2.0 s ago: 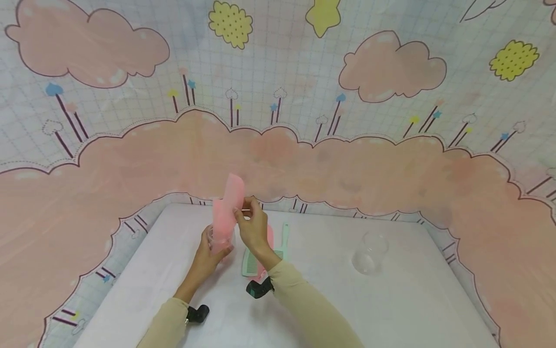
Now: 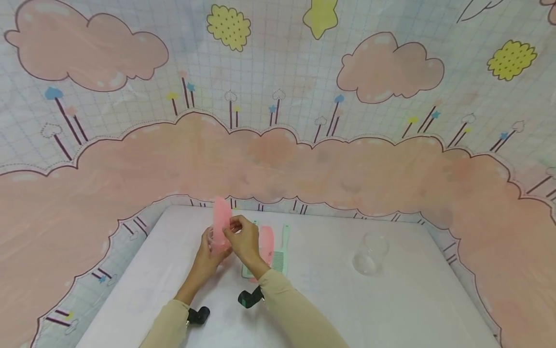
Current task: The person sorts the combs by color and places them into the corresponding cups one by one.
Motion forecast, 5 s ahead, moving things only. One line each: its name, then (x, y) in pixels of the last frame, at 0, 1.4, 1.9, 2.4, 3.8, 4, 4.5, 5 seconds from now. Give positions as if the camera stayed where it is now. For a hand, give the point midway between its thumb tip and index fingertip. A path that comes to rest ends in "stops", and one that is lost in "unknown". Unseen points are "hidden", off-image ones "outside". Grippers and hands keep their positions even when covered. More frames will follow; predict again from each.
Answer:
pink comb: (266, 249) (266, 249) (266, 249) (266, 249) (266, 249) (266, 249) (266, 249) (254, 258)
right hand: (220, 225) (230, 221) (240, 223) (255, 223) (265, 234) (264, 237) (263, 239) (262, 242)

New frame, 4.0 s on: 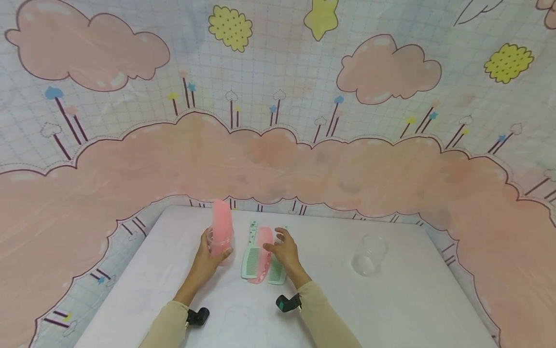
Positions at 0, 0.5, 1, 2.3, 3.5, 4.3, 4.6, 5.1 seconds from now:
pink comb: (263, 254) (263, 254) (262, 255) (261, 254) (272, 247) (274, 237) (278, 233) (279, 228)
right hand: (264, 236) (263, 238) (262, 241) (261, 243) (268, 238) (271, 226) (273, 223) (272, 220)

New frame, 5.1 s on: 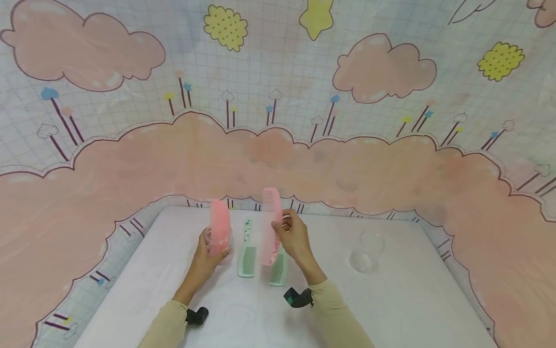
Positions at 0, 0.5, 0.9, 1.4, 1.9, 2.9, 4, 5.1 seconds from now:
pink comb: (272, 226) (268, 219) (257, 214) (240, 211) (232, 209) (222, 214) (219, 222) (219, 226)
right hand: (270, 219) (267, 214) (254, 211) (239, 209) (232, 206) (222, 213) (218, 219) (221, 228)

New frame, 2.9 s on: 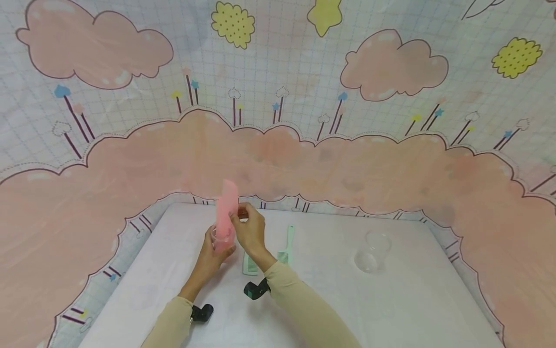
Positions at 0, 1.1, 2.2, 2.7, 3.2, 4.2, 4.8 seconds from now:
pink comb: (228, 212) (224, 220) (224, 223) stops
right hand: (227, 210) (224, 217) (227, 225) (243, 222) (263, 222) (307, 225) (340, 229)

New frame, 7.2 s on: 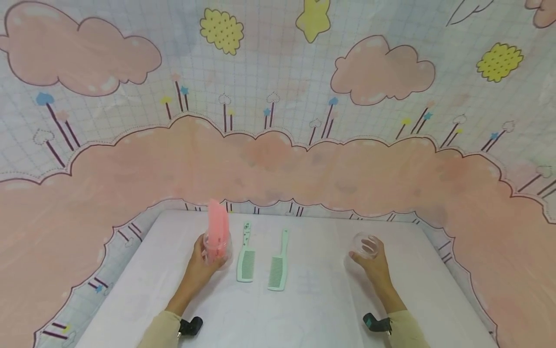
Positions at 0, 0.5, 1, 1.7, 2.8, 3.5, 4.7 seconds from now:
left hand: (210, 244) (200, 243) (209, 242) (250, 245) (273, 244) (277, 254) (277, 247)

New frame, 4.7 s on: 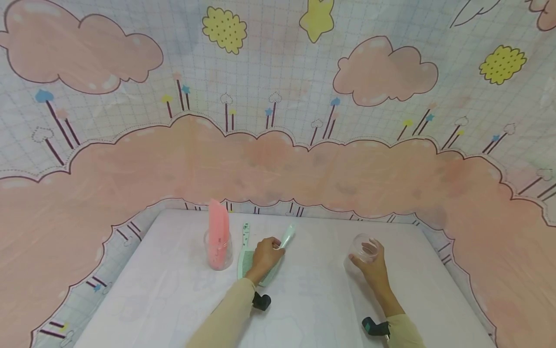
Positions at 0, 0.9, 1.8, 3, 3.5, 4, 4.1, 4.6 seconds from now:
mint green comb with handle: (279, 254) (275, 244) (281, 237) (310, 229) (325, 220) (339, 214) (341, 213) (349, 215)
left hand: (277, 247) (272, 238) (276, 231) (305, 223) (320, 215) (334, 208) (336, 207) (344, 211)

